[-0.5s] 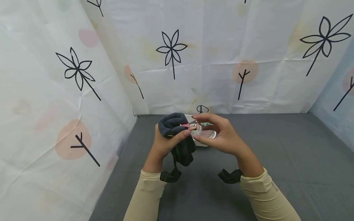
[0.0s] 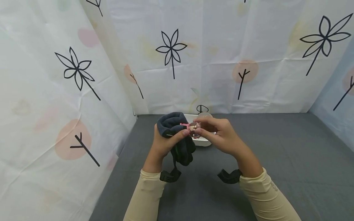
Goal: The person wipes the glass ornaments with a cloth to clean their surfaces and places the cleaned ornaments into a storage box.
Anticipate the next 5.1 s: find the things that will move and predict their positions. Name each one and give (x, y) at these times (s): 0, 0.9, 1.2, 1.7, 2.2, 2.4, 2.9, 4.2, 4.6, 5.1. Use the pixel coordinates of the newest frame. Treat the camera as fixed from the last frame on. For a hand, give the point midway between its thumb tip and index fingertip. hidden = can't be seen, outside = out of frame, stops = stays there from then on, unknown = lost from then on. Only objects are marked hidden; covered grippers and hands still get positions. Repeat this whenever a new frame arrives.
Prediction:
dark gray-blue cloth: (177, 134) (177, 135) (176, 135) (176, 135) (177, 136) (177, 136) (175, 135) (177, 134) (173, 131) (171, 129)
small glass globe ornament with pink base: (193, 130) (193, 130) (192, 130) (194, 131) (195, 134) (194, 133) (193, 132) (195, 131) (203, 125) (207, 121)
left hand: (187, 128) (187, 129) (187, 129) (188, 130) (188, 131) (188, 131) (187, 129) (187, 129) (182, 126) (180, 125)
right hand: (195, 130) (195, 135) (195, 131) (194, 134) (195, 132) (195, 130) (193, 136) (196, 132) (205, 125) (208, 122)

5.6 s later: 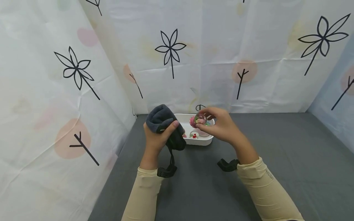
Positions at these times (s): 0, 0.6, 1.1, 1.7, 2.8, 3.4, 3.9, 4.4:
dark gray-blue cloth: (166, 125) (163, 124) (163, 126) (165, 131) (178, 152) (184, 159) (185, 160) hidden
small glass globe ornament with pink base: (199, 121) (191, 121) hidden hidden (186, 129) (185, 127) (186, 127) (188, 129)
left hand: (173, 119) (170, 120) (168, 117) (173, 125) (185, 153) (188, 160) (190, 160) unknown
right hand: (197, 121) (186, 123) (185, 124) stops

